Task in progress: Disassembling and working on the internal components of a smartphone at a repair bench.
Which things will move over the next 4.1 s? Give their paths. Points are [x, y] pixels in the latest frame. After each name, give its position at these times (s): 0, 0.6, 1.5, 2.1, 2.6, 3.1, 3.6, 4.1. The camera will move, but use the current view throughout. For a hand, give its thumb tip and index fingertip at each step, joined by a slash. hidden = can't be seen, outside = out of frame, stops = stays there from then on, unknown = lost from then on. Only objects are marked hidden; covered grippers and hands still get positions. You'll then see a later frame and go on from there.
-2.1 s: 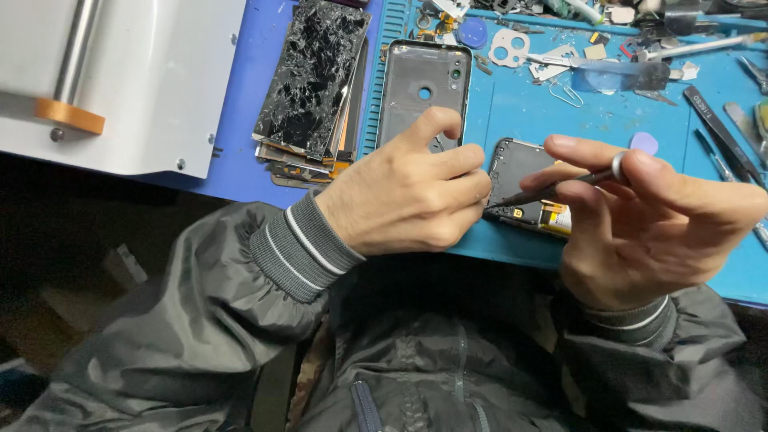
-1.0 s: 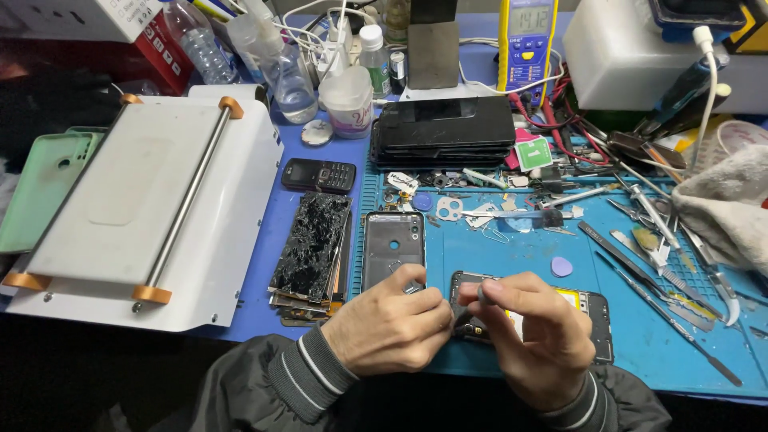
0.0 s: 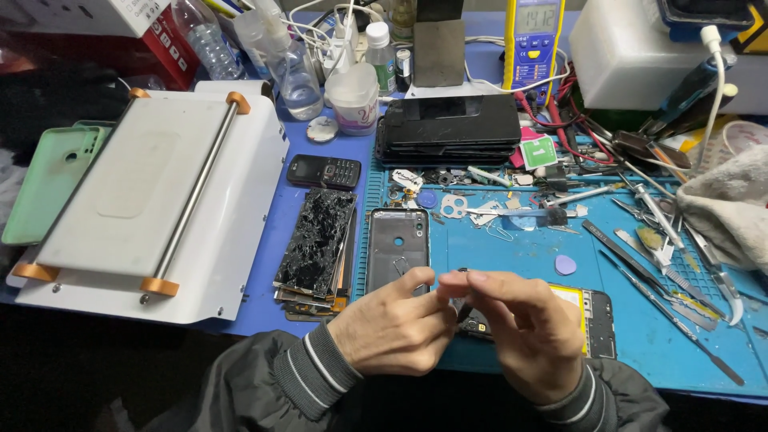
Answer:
slim dark screwdriver with silver cap: [466, 307] [464, 310] [463, 300] [470, 301] [463, 313] [559, 301] [607, 303] [586, 263]
left hand: [443, 322]/[451, 318] [445, 319]/[448, 315] [445, 322]/[441, 324] [444, 321]/[443, 322] [447, 321]/[453, 316] [450, 307]/[447, 317] [437, 302]/[445, 297] [471, 315]/[488, 303]
right hand: [469, 310]/[479, 278] [466, 304]/[482, 278] [464, 314]/[473, 288] [486, 298]/[467, 266] [471, 308]/[470, 267] [572, 288]/[605, 265] [623, 289]/[627, 277] [609, 277]/[605, 247]

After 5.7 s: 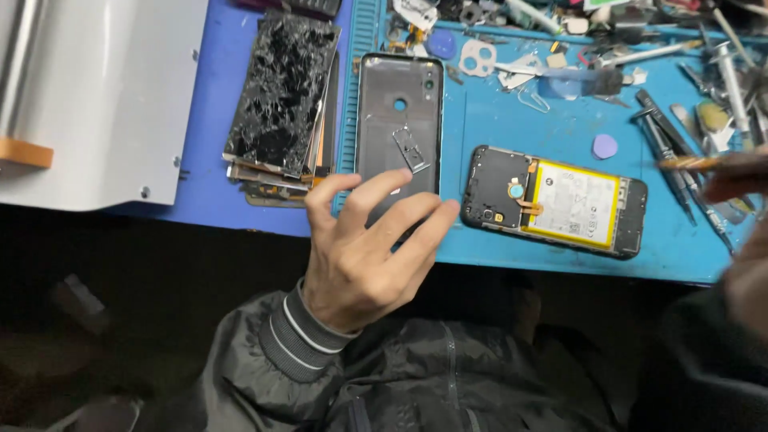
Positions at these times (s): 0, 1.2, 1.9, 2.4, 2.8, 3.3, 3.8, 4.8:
black and yellow screwdriver with gold collar: [738, 163] [557, 226] [623, 239] [606, 242] [605, 248] [619, 194] [619, 201] [626, 207]
left hand: [441, 221]/[454, 204] [447, 222]/[446, 222] [421, 188]/[424, 189] [417, 191]/[416, 177] [500, 227]/[502, 220] [410, 185]/[415, 169] [522, 240]/[510, 181] [493, 230]/[485, 208]
right hand: [735, 201]/[696, 174] [544, 231]/[570, 204] [616, 238]/[634, 210] [596, 242]/[615, 216] [603, 247]/[632, 223] [620, 196]/[646, 167] [623, 199]/[645, 172] [607, 195]/[640, 172]

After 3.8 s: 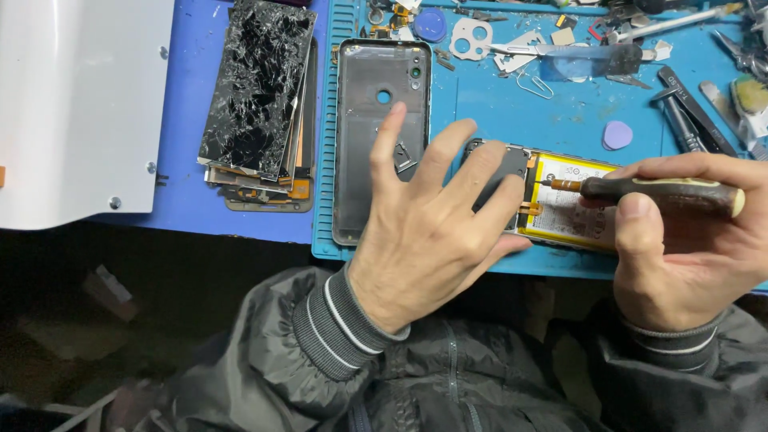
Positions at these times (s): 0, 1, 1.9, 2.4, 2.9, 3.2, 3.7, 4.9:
slim dark screwdriver with silver cap: [682, 127] [682, 127] [682, 127] [682, 127] [682, 127] [667, 130] outside [524, 164]
black and yellow screwdriver with gold collar: [640, 191] [647, 197] [672, 181] [708, 129] [620, 152] stops
left hand: [524, 241]/[510, 177] [490, 231]/[481, 208] [410, 182]/[428, 153] [412, 211]/[439, 182] [426, 222]/[444, 204] [449, 248]/[478, 214] [428, 222]/[440, 199] [413, 186]/[423, 167]
right hand: [643, 194]/[671, 164] [625, 190]/[666, 163] [682, 194]/[703, 156] [682, 153]/[735, 118] outside [671, 152]/[713, 128] outside [525, 166]/[603, 154]

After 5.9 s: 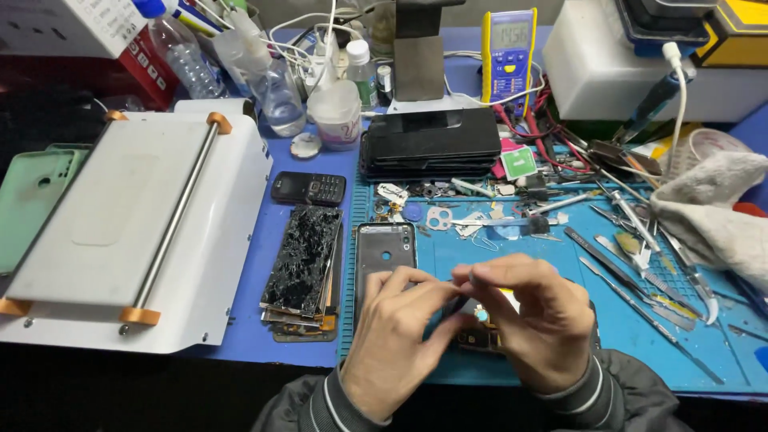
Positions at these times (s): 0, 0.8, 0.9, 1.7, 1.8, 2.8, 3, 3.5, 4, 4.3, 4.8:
slim dark screwdriver with silver cap: [457, 302] [467, 293] [462, 300] [464, 296] [459, 294] [503, 273] [532, 277] [382, 294] [387, 347] [385, 346] [421, 344]
black and yellow screwdriver with gold collar: [544, 284] [544, 284] [544, 284] [544, 284] [544, 284] [544, 284] [544, 284] [526, 273] [509, 295] [509, 297] [501, 299]
left hand: [468, 322]/[468, 298] [446, 316]/[448, 305] [446, 315]/[448, 308] [447, 316]/[447, 306] [445, 314]/[446, 304] [416, 303]/[417, 275] [431, 308]/[425, 275] [389, 302]/[391, 277] [406, 306]/[377, 340] [406, 308]/[392, 317] [424, 303]/[421, 306]
right hand: [470, 297]/[483, 276] [477, 299]/[460, 265] [472, 299]/[470, 268] [475, 303]/[462, 265] [470, 302]/[466, 274] [501, 264]/[518, 236] [533, 272]/[560, 250] [546, 279]/[542, 252] [508, 298]/[479, 287] [503, 305]/[477, 288] [491, 304]/[465, 292]

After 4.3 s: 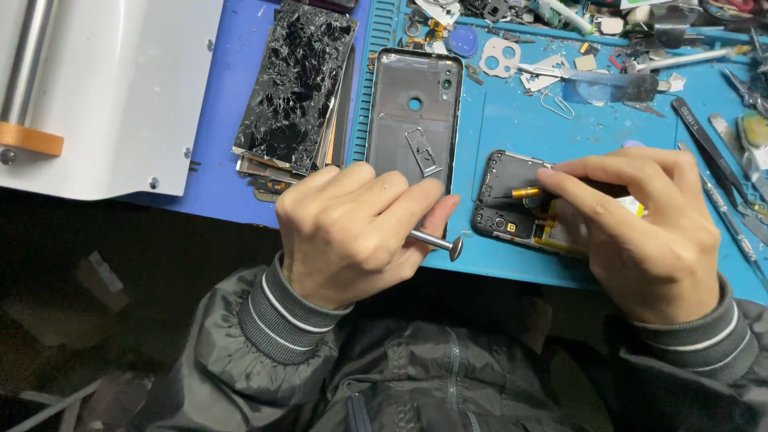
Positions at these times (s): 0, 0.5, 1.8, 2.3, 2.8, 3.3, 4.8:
slim dark screwdriver with silver cap: [402, 232] [451, 235] [628, 175] [704, 160] [617, 169] [601, 156] [585, 142]
black and yellow screwdriver with gold collar: [578, 190] [572, 192] hidden hidden hidden hidden [722, 247]
left hand: [447, 189]/[424, 199] [474, 185]/[471, 189] [571, 214]/[588, 179] [502, 245]/[499, 219] [497, 231]/[484, 223] [498, 228]/[484, 223] [518, 243]/[500, 204]
right hand: [567, 200]/[544, 173] [557, 198]/[530, 176] outside [704, 157]/outside [614, 170]/[726, 115] [606, 150]/[700, 108] [568, 145]/[684, 97]

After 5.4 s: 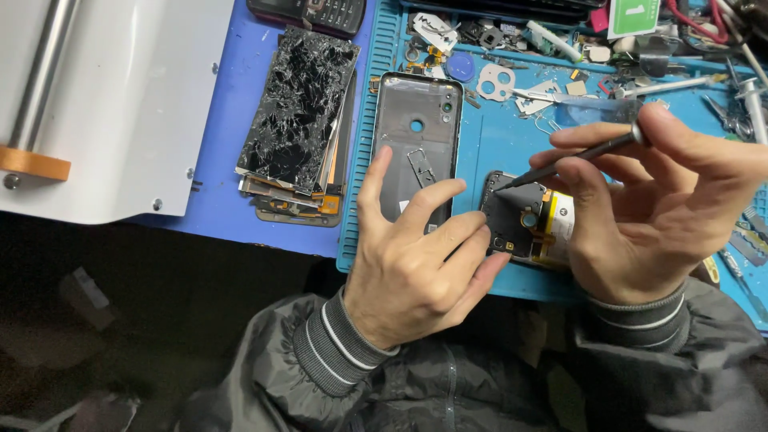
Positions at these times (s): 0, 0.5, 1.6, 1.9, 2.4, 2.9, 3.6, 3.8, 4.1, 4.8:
slim dark screwdriver with silver cap: [569, 161] [539, 167] [545, 180] [535, 172] [531, 184] [541, 173] [538, 185] [545, 161] stops
left hand: [501, 249]/[488, 233] [500, 247]/[488, 238] [507, 200]/[505, 184] [501, 198]/[501, 183] [474, 204]/[486, 193] [488, 209]/[495, 182] [472, 223]/[491, 200] [464, 206]/[478, 188] [465, 201]/[476, 189] [463, 202]/[470, 190]
right hand: [565, 154]/[666, 118] [534, 173]/[608, 134] [527, 176]/[564, 157] [502, 187]/[529, 135] [533, 185]/[544, 130] [528, 179]/[548, 119] [527, 177]/[559, 123] [563, 148]/[569, 97] [575, 148]/[583, 91] [533, 154]/[585, 93]

